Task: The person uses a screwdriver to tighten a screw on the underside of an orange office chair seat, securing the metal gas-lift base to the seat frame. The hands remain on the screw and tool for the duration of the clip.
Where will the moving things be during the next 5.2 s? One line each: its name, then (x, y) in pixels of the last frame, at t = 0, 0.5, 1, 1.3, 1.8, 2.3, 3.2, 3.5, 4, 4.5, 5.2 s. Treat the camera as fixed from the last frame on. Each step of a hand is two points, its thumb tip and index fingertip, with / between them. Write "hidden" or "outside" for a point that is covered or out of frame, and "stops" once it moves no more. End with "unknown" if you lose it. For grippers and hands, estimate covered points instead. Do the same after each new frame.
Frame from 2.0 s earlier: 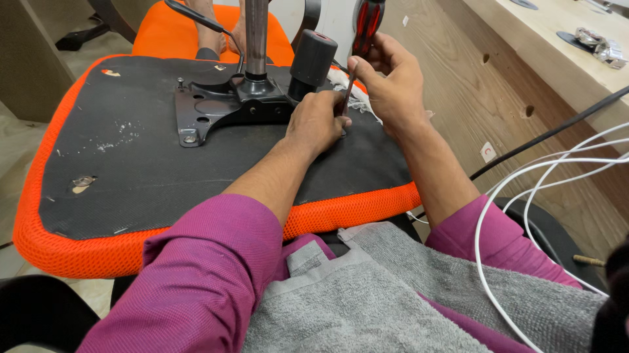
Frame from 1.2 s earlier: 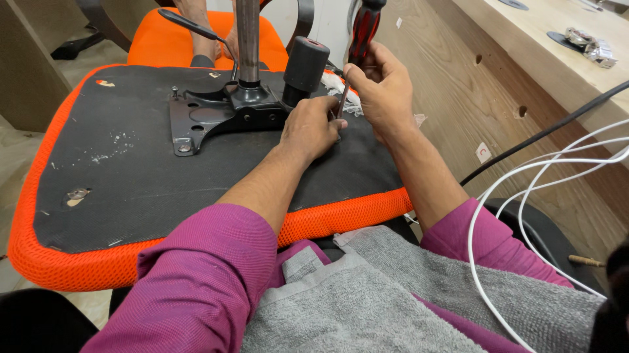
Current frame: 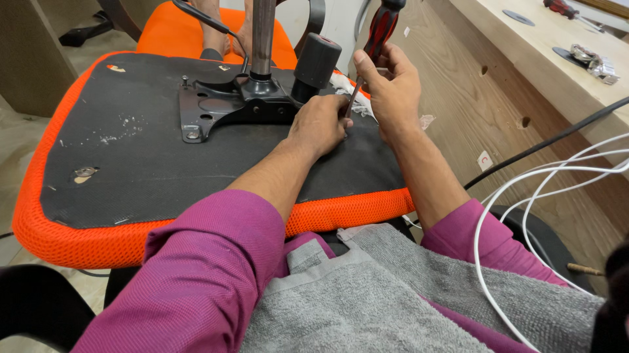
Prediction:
right hand: (359, 55)/(364, 50) (358, 58)/(368, 44) (353, 66)/(365, 49) (351, 66)/(358, 52) (354, 65)/(362, 52) (356, 66)/(365, 61) (360, 63)/(363, 50) (360, 62)/(362, 51) (355, 63)/(358, 52) stops

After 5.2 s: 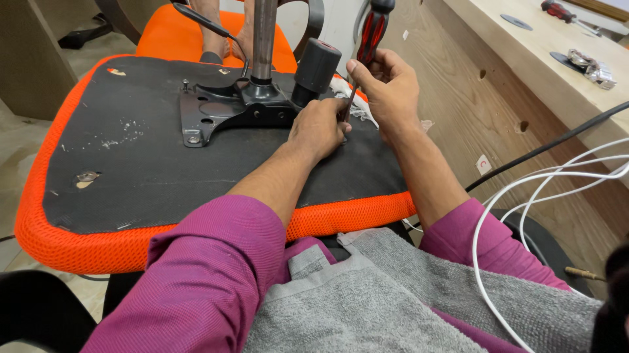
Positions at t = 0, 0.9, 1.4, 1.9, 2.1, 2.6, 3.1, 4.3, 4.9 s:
right hand: (353, 64)/(358, 58) (352, 66)/(361, 63) (355, 69)/(355, 44) (346, 62)/(353, 48) (345, 64)/(353, 47) (346, 70)/(355, 56) (352, 69)/(357, 52) (345, 72)/(350, 52) (348, 71)/(357, 56)

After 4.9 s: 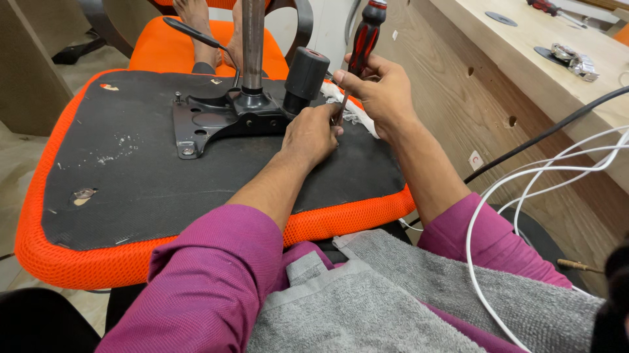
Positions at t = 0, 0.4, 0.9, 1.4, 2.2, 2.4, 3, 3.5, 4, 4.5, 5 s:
red and black screwdriver: (355, 69) (356, 70) (353, 70) (350, 68) (352, 66) (346, 67) (348, 66) (352, 66) (354, 66) (340, 67) (341, 71)
right hand: (338, 77)/(347, 62) (343, 76)/(351, 59) (342, 75)/(347, 64) (348, 75)/(349, 52) (337, 73)/(346, 61) (341, 75)/(343, 56) (343, 74)/(345, 53) (339, 74)/(346, 62) (337, 75)/(350, 61) (335, 73)/(337, 55) (341, 73)/(339, 49)

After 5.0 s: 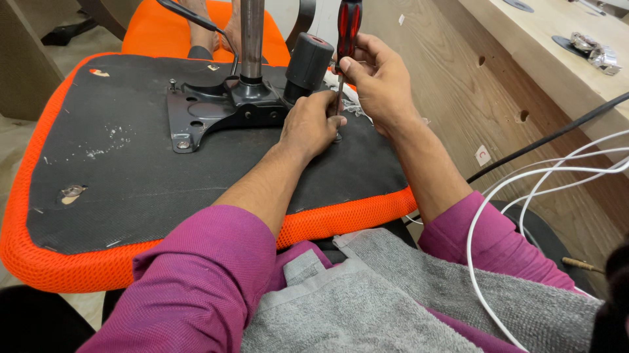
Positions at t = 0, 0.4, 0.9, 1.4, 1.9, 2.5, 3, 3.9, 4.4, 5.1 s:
red and black screwdriver: (344, 59) (352, 54) (353, 52) (354, 51) (355, 55) (359, 56) (361, 54) (349, 53) (358, 55) (352, 56)
right hand: (343, 61)/(342, 36) (338, 61)/(346, 53) (345, 63)/(347, 47) (342, 60)/(346, 44) (342, 62)/(349, 48) (342, 68)/(350, 52) (342, 62)/(354, 52) (345, 67)/(347, 42) (340, 65)/(349, 53) (339, 68)/(345, 48)

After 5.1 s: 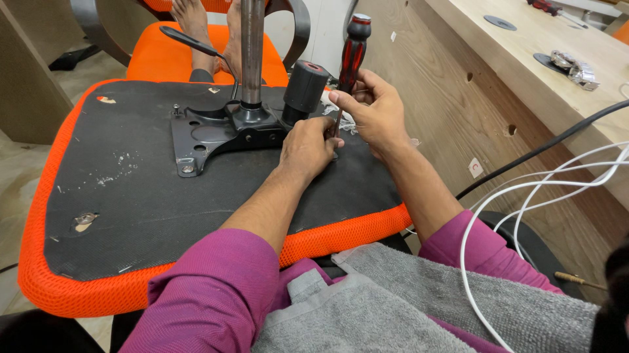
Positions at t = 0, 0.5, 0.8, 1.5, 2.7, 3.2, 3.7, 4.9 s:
right hand: (335, 96)/(340, 77) (332, 100)/(340, 83) (339, 105)/(342, 89) (334, 99)/(342, 88) (336, 89)/(343, 79) (334, 86)/(341, 79) (329, 88)/(343, 60) (347, 80)/(345, 63)

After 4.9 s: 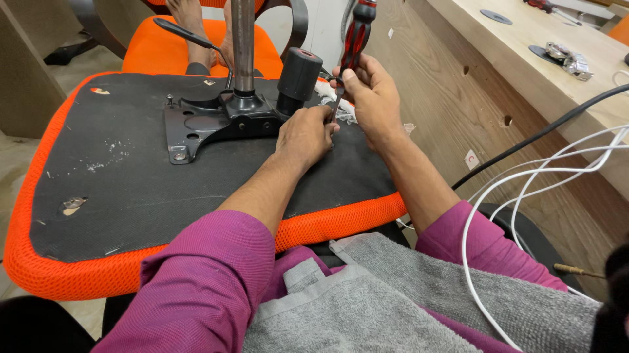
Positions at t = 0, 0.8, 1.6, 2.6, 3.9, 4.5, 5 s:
right hand: (348, 72)/(345, 55) (334, 73)/(341, 59) (343, 64)/(344, 45) (339, 62)/(347, 45) (347, 67)/(343, 55) (336, 70)/(343, 55) (330, 71)/(338, 62)

